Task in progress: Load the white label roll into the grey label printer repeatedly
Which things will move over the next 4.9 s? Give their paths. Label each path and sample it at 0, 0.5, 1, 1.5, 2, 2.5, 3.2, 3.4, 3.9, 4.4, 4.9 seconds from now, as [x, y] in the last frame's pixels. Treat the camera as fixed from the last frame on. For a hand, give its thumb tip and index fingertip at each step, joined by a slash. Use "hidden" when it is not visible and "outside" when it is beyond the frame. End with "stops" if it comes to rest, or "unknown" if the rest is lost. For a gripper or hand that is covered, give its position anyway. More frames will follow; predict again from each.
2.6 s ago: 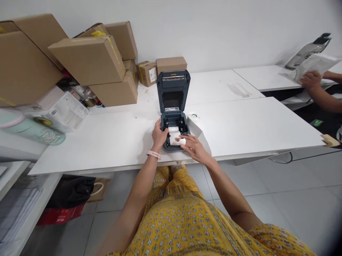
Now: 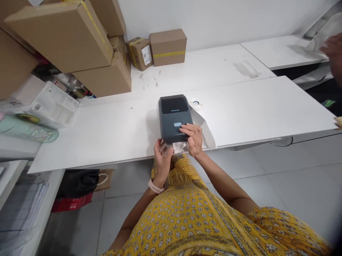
grey label printer: [175, 119] [175, 120] [175, 119] [174, 118] [177, 117] [174, 109] [172, 106] stops
small white label roll: hidden hidden hidden hidden hidden [174, 120] [171, 120] [172, 120] [214, 106] [204, 118] [203, 119]
left hand: [172, 146]/[161, 138] [188, 140]/[190, 151] unknown
right hand: [190, 137]/[177, 130] [193, 132]/[177, 126] [180, 128]/[175, 126] [183, 134]/[179, 125] [197, 130]/[197, 114] [188, 80]/[195, 58] [174, 117]/[171, 117] [174, 119]/[170, 120] [213, 114]/[206, 104] [203, 123]/[202, 114] [195, 113]/[192, 100]

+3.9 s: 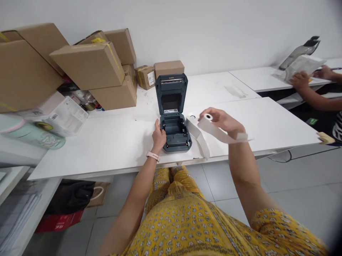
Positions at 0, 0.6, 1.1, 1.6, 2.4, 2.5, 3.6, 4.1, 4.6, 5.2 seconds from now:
grey label printer: [173, 119] [173, 119] [174, 119] [174, 119] [173, 116] [174, 117] [173, 121] [174, 121] [173, 124] [175, 129]
small white label roll: [207, 119] [201, 130] stops
large white label roll: [192, 119] [192, 119] [193, 118] [186, 111] [173, 127] [172, 127] [173, 127] [174, 127] [174, 127] hidden
left hand: [164, 131]/[158, 119] [163, 131]/[158, 119] [162, 131]/[158, 119] [163, 131]/[157, 119] [162, 131]/[156, 119] [162, 131]/[157, 119] [183, 135]/[177, 123] [194, 146]/[184, 131] [192, 155]/[184, 136] [177, 171]/[182, 164]
right hand: [207, 125]/[201, 118] [200, 135]/[199, 127] [193, 125]/[190, 114] [179, 118]/[177, 110] [168, 134]/[166, 124] [166, 118]/[164, 114] [184, 106]/[175, 95] [184, 107]/[175, 95] [185, 117]/[176, 105] [185, 148]/[179, 138]

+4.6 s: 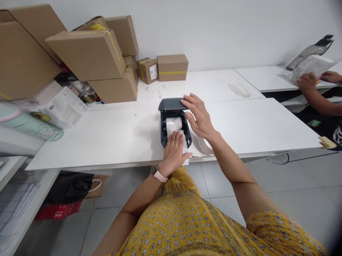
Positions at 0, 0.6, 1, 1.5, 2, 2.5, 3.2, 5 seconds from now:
left hand: [191, 153]/[184, 134] [175, 168]/[181, 162] [169, 130]/[158, 121] [171, 132]/[162, 122] [176, 157]/[174, 158] [180, 157]/[178, 157] [158, 143]/[158, 140] [165, 140]/[160, 132]
right hand: [187, 114]/[179, 101] [185, 146]/[179, 136] [186, 147]/[178, 136] [188, 146]/[178, 139] [195, 142]/[181, 135] [194, 140]/[181, 136] [172, 137]/[173, 134] [197, 137]/[189, 132]

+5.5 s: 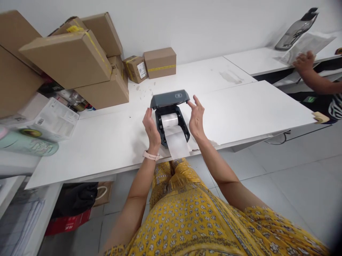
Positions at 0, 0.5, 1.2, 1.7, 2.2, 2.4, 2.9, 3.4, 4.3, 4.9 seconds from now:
grey label printer: [172, 117] [168, 111] stops
small white label roll: [197, 121] [197, 121] [197, 121] [197, 121] [197, 121] [197, 121] [197, 122] [177, 111] [170, 125] [170, 126]
large white label roll: [169, 120] [169, 120] [168, 121] [191, 101] [188, 106] [185, 109] stops
left hand: [149, 119]/[150, 108] [163, 127]/[155, 116] [161, 128]/[154, 115] [161, 128]/[153, 115] [161, 128]/[154, 115] [161, 128]/[154, 116] [161, 128]/[154, 116] [162, 128]/[155, 115] stops
right hand: [195, 109]/[186, 99] [175, 81]/[176, 75] [169, 129]/[160, 117] [189, 108]/[182, 87] [188, 111]/[186, 100] [186, 115]/[183, 104] [198, 125]/[194, 118] [178, 116]/[173, 110] [170, 130]/[167, 129] [171, 137]/[167, 132]

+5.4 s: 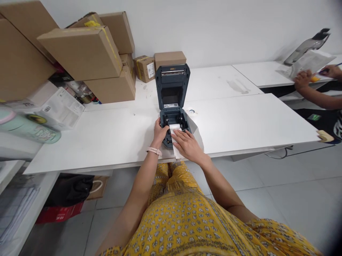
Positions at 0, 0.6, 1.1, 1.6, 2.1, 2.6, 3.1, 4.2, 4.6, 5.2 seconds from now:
grey label printer: [173, 112] [172, 112] [173, 113] [175, 122] [176, 124] [176, 123] [176, 125] [176, 124] [178, 123] [174, 115]
left hand: [167, 127]/[162, 117] [170, 127]/[160, 117] [178, 144]/[159, 131] [180, 148]/[163, 134] [170, 137]/[159, 129] [171, 137]/[162, 129] [182, 145]/[182, 157] [166, 148]/[170, 154] [161, 133]/[160, 123] [169, 125]/[161, 114]
right hand: [174, 143]/[170, 136] [176, 155]/[170, 145] [187, 63]/[185, 51] [187, 117]/[176, 106] [186, 144]/[179, 134] [187, 144]/[178, 135] [188, 141]/[178, 137] [183, 138]/[179, 129] [195, 135]/[197, 121] [183, 89]/[191, 70]

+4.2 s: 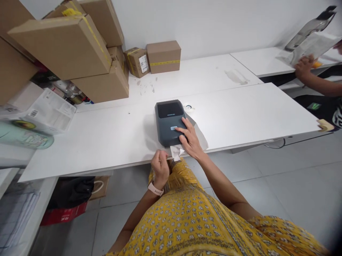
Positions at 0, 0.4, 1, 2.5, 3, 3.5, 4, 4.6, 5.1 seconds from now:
grey label printer: [172, 122] [173, 122] [169, 112] [169, 110] stops
small white label roll: [171, 125] [171, 125] [171, 125] [216, 118] [197, 119] stops
large white label roll: [188, 109] [188, 109] [188, 109] [188, 109] [188, 109] [189, 110] [180, 115] [169, 122] [168, 121]
left hand: [163, 149]/[168, 154] [156, 133]/[155, 122] [165, 124]/[156, 112] [160, 125]/[152, 112] stops
right hand: [180, 137]/[175, 128] [192, 133]/[194, 119] [177, 85]/[185, 63] [212, 124]/[210, 114] [195, 123]/[196, 115] [189, 117]/[186, 103] unknown

